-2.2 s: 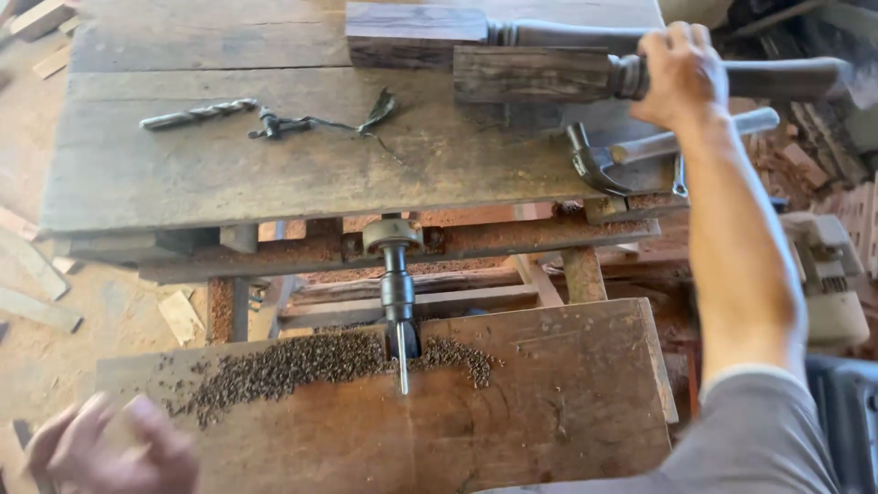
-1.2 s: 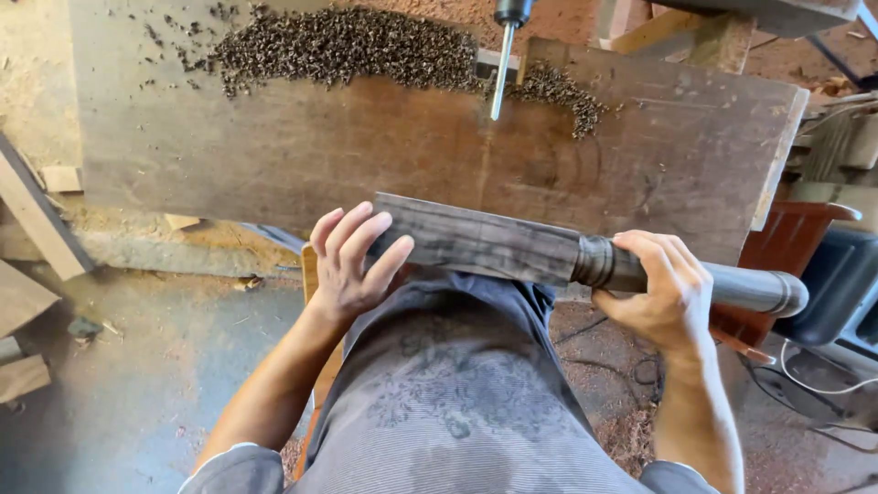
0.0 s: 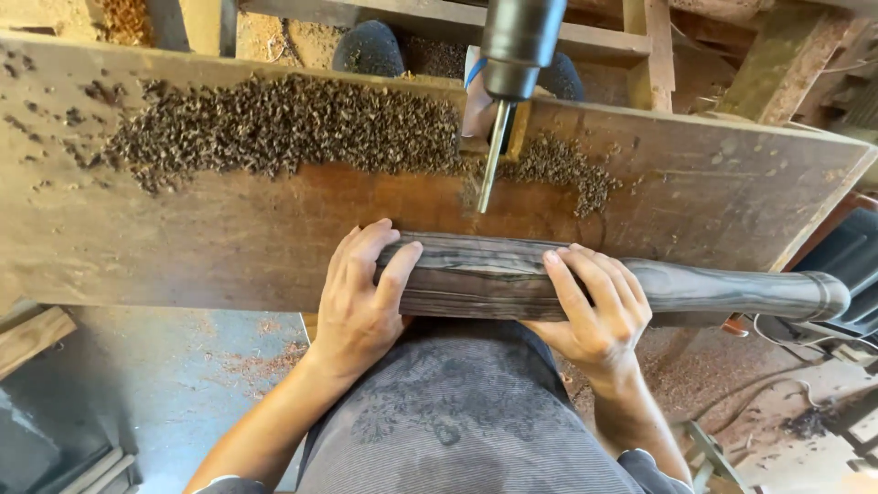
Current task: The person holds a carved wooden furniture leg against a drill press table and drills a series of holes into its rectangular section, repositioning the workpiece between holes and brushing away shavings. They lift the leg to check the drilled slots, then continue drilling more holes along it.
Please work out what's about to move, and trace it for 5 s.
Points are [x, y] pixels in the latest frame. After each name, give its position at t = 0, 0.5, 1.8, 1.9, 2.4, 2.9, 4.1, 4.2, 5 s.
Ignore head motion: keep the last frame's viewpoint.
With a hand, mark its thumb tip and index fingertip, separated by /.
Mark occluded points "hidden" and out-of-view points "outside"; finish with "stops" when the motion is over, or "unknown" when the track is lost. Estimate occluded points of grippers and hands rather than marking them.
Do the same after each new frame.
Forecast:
dark carved wooden furniture leg: [610, 284] [608, 258] [609, 247] [609, 247] [606, 246] [607, 245] [616, 242] [617, 241] [623, 257]
left hand: [406, 278]/[414, 243] [398, 265]/[411, 226] [400, 260]/[412, 213] [400, 261]/[412, 213] [399, 260]/[412, 212] [402, 258]/[411, 209] [401, 257]/[415, 197] [400, 257]/[415, 197] [392, 256]/[417, 208]
right hand: [510, 292]/[551, 253] [514, 275]/[551, 232] [510, 266]/[549, 222] [510, 266]/[549, 222] [513, 260]/[549, 221] [516, 251]/[549, 220] [523, 242]/[556, 210] [522, 240]/[557, 209] [521, 269]/[556, 222]

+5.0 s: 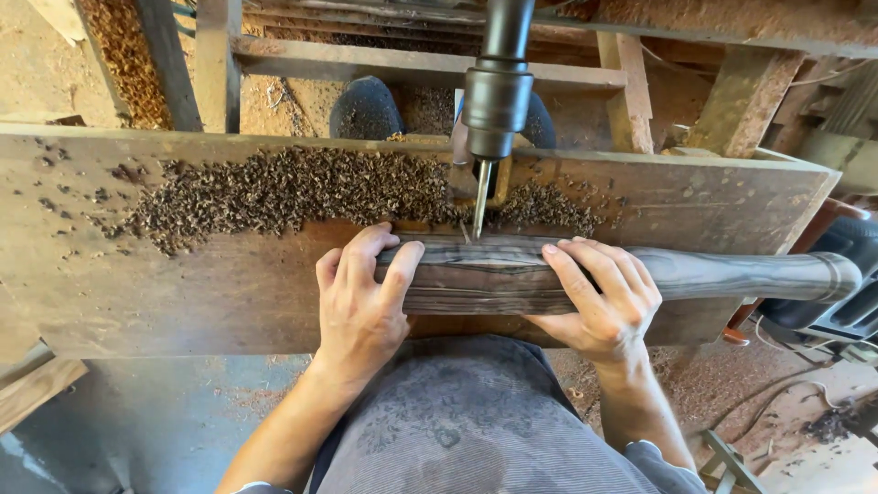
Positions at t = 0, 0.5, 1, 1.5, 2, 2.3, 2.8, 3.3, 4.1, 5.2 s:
left hand: [394, 287]/[415, 242] [407, 306]/[417, 267] [404, 299]/[418, 258] [405, 297]/[418, 253] [406, 297]/[419, 252] [408, 292]/[418, 249] [408, 292]/[417, 246] [412, 287]/[415, 241] [404, 287]/[415, 244] [402, 291]/[416, 251]
right hand: [520, 291]/[550, 246] [515, 301]/[547, 267] [517, 295]/[548, 257] [512, 291]/[548, 253] [515, 286]/[549, 251] [517, 279]/[550, 250] [523, 278]/[552, 245] [525, 277]/[554, 241] [515, 285]/[547, 246] [510, 292]/[546, 257]

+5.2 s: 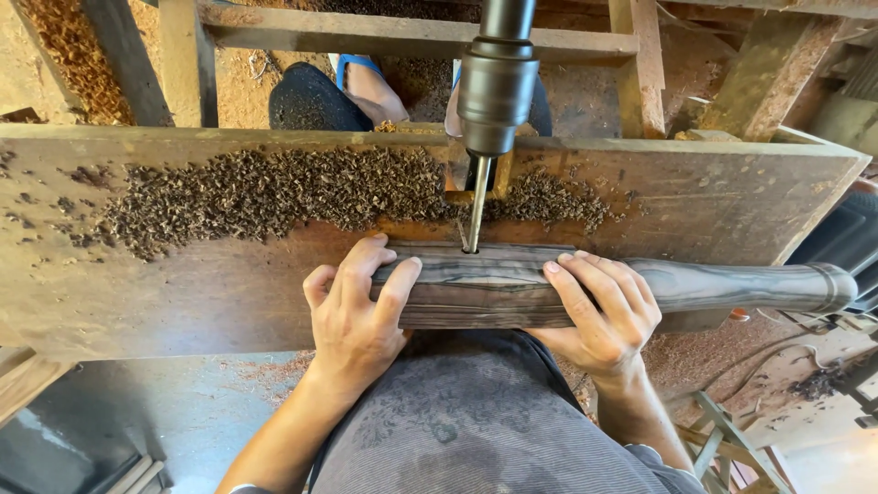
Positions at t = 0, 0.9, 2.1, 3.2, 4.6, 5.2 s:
dark carved wooden furniture leg: [613, 287] [625, 288] [621, 290] [640, 282] [624, 274] [614, 364]
left hand: [398, 296]/[412, 259] [397, 293]/[414, 258] [399, 297]/[414, 259] [401, 283]/[417, 247] [396, 287]/[408, 245] [431, 372]/[417, 368]
right hand: [513, 301]/[552, 266] [517, 304]/[557, 263] [519, 302]/[556, 264] [531, 292]/[565, 254] [530, 280]/[560, 248] [509, 372]/[548, 360]

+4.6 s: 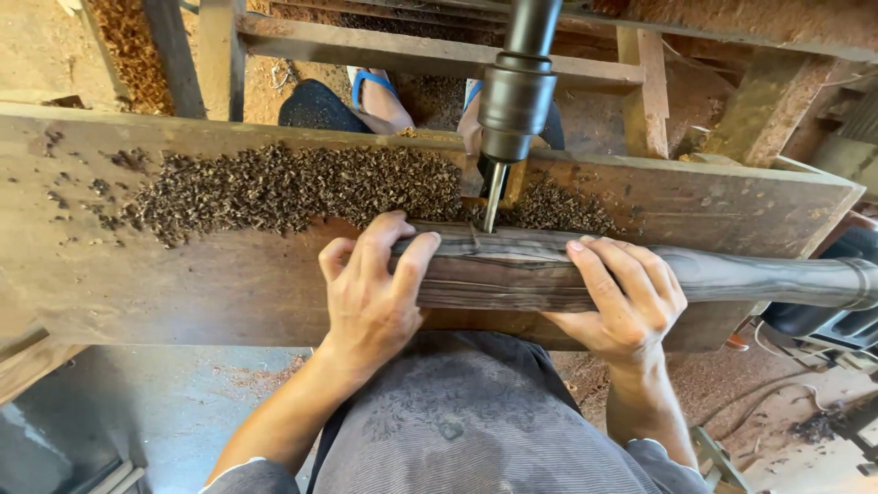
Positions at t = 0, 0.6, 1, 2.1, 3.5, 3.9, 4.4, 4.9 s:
dark carved wooden furniture leg: [637, 273] [623, 365] [608, 398] [635, 385] [653, 307] [656, 307] stops
left hand: [412, 280]/[429, 236] [440, 368]/[429, 359] [419, 378]/[423, 395] [428, 367]/[436, 333] [444, 307]/[461, 277] stops
right hand: [544, 279]/[575, 247] [517, 371]/[558, 359] [522, 396]/[547, 399] [542, 389]/[590, 335] [521, 327]/[552, 288] [524, 321]/[552, 287] stops

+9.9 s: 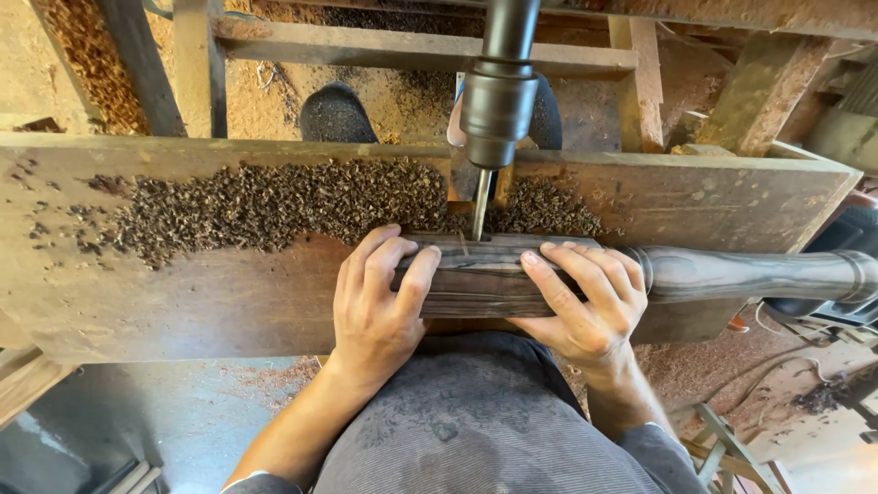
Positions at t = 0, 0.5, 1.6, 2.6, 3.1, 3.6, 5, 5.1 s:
dark carved wooden furniture leg: [638, 274] [638, 286] [653, 281] [664, 293] [665, 282] stops
left hand: [414, 283]/[433, 249] [416, 291]/[434, 263] [417, 279]/[437, 251] [450, 296]/[442, 281] [448, 294]/[443, 278] [444, 289]/[441, 276] [446, 295]/[446, 270] [447, 295]/[447, 269]
right hand: [503, 295]/[529, 257] [504, 312]/[529, 272] [511, 295]/[538, 257] [501, 314]/[529, 278] [502, 312]/[527, 272] [498, 310]/[527, 271] [498, 305]/[527, 267] [498, 302]/[527, 267]

